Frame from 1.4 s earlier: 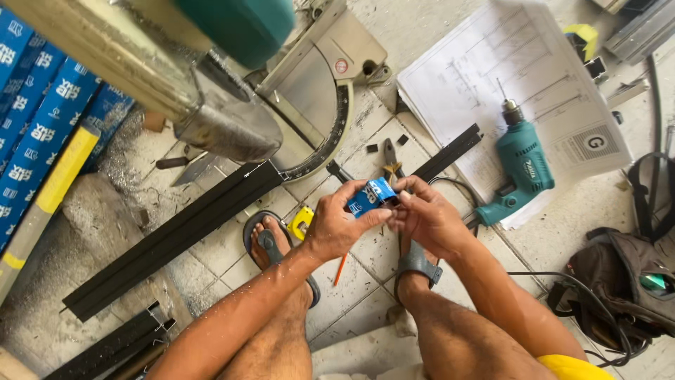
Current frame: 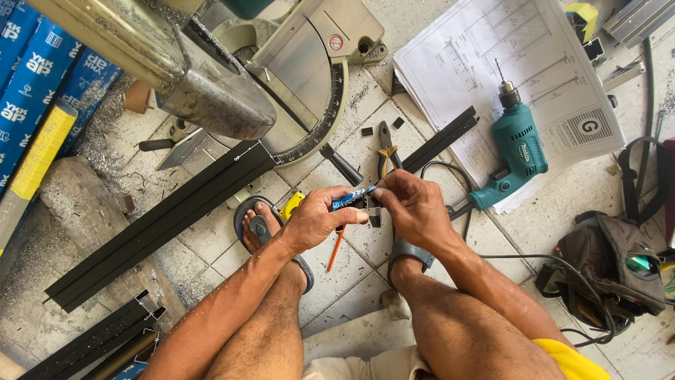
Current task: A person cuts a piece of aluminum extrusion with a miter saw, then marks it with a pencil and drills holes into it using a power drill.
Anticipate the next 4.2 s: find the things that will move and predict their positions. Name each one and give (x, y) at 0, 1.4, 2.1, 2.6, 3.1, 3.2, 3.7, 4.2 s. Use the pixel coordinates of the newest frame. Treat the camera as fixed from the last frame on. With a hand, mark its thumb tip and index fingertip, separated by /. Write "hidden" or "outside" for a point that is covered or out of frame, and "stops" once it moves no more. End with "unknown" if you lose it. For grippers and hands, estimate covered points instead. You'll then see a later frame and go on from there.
long black aluminum extrusion: (161, 226) (161, 226) (161, 226) (148, 229) (153, 228) stops
short black aluminum profile offcut: (368, 207) (444, 136) (336, 215) (244, 161) (250, 157) stops
scrap of blue protective film: (352, 198) (349, 224) stops
left hand: (363, 215)/(359, 207) (311, 221)/(304, 235) (336, 255)/(322, 176) (280, 175)/(235, 139) (266, 173)/(233, 133) stops
right hand: (378, 187)/(377, 193) (464, 153)/(454, 148) (346, 198)/(337, 188) (313, 213)/(310, 165) (323, 221)/(323, 186) (323, 220)/(323, 186) (324, 224)/(324, 193) (327, 229)/(327, 203)

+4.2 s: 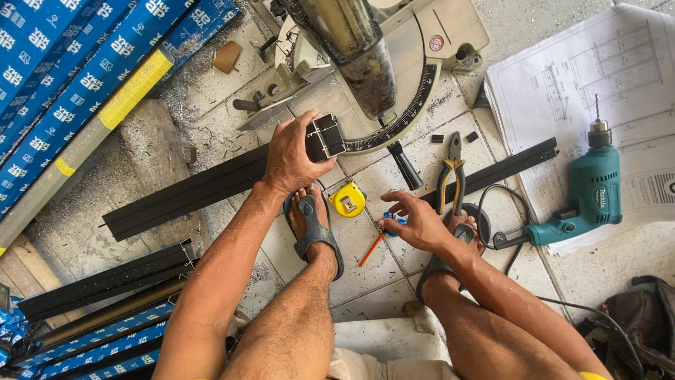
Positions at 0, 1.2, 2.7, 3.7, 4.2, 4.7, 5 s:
long black aluminum extrusion: (219, 183) (235, 177) (229, 173) (229, 173) (241, 175) stops
short black aluminum profile offcut: (326, 137) (340, 118) (342, 117) (342, 117) (340, 126) stops
scrap of blue protective film: (393, 223) hidden (372, 211) (202, 130) stops
orange pencil: (371, 249) (358, 235) (440, 180) (425, 202) (424, 196) (420, 196) (382, 195)
left hand: (331, 157)/(317, 109) (350, 137)/(330, 90) (372, 217)/(370, 215) (285, 156)/(262, 127) (353, 140)/(323, 89) (353, 139)/(325, 100) (350, 140)/(328, 88)
right hand: (379, 224)/(383, 199) (381, 232)/(375, 233) (444, 174)/(429, 175) (410, 194)/(403, 195) (410, 187)/(397, 184) (403, 189)/(391, 186) (364, 194)/(357, 187)

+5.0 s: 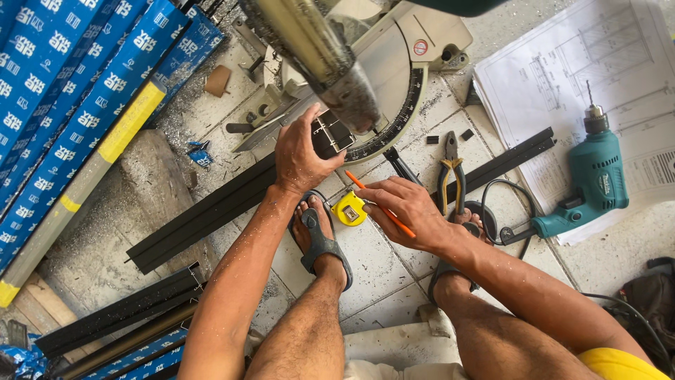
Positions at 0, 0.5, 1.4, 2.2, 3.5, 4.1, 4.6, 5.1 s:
long black aluminum extrusion: (236, 197) (225, 199) (224, 199) (229, 198) (224, 185) stops
short black aluminum profile offcut: (332, 135) (326, 133) (328, 134) (381, 213) (380, 228) stops
orange pencil: (380, 204) (340, 187) (338, 184) (393, 242) (365, 251) stops
Makita miter saw with teal handle: (343, 76) (343, 76) (343, 76) (343, 76) (275, 74) (323, 75) stops
left hand: (343, 151)/(316, 103) (340, 154)/(313, 105) (345, 156)/(315, 108) (388, 213)/(384, 181) (270, 177)/(248, 146) stops
right hand: (362, 205)/(355, 198) (332, 184)/(329, 176) (329, 181)/(330, 179) (413, 243)/(387, 231) (391, 35)/outside (427, 128)/(446, 41) (430, 128)/(448, 50) (428, 129)/(447, 54)

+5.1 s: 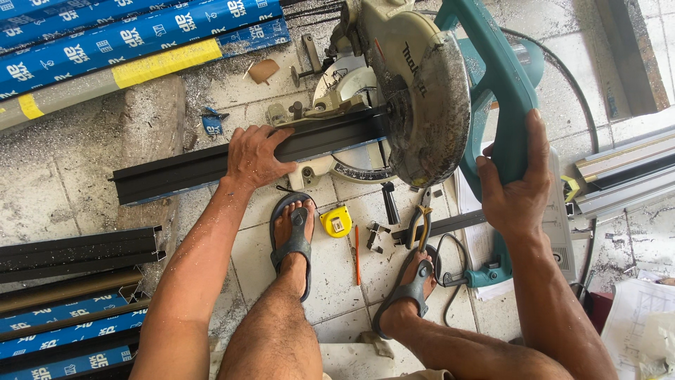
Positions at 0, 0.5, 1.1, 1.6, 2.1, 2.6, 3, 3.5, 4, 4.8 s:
long black aluminum extrusion: (253, 155) (253, 156) (253, 156) (251, 156) (244, 156) stops
left hand: (292, 165)/(292, 132) (291, 164)/(292, 132) (292, 165)/(292, 131) (300, 161)/(290, 133) (292, 164)/(279, 134) (286, 167)/(273, 136) (290, 165)/(277, 135) (287, 164)/(274, 136) (288, 164)/(276, 136) (276, 170)/(274, 135)

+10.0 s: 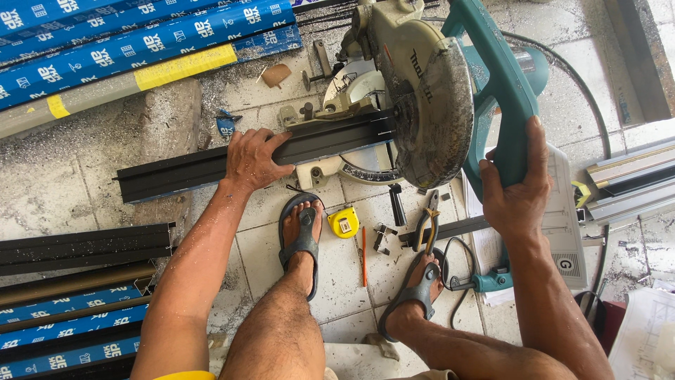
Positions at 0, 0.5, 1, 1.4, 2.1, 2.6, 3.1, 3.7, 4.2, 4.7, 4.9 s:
long black aluminum extrusion: (258, 156) (260, 156) (260, 156) (262, 156) (265, 155) (267, 155) (269, 153) (271, 153) (272, 154) (268, 153) (262, 155)

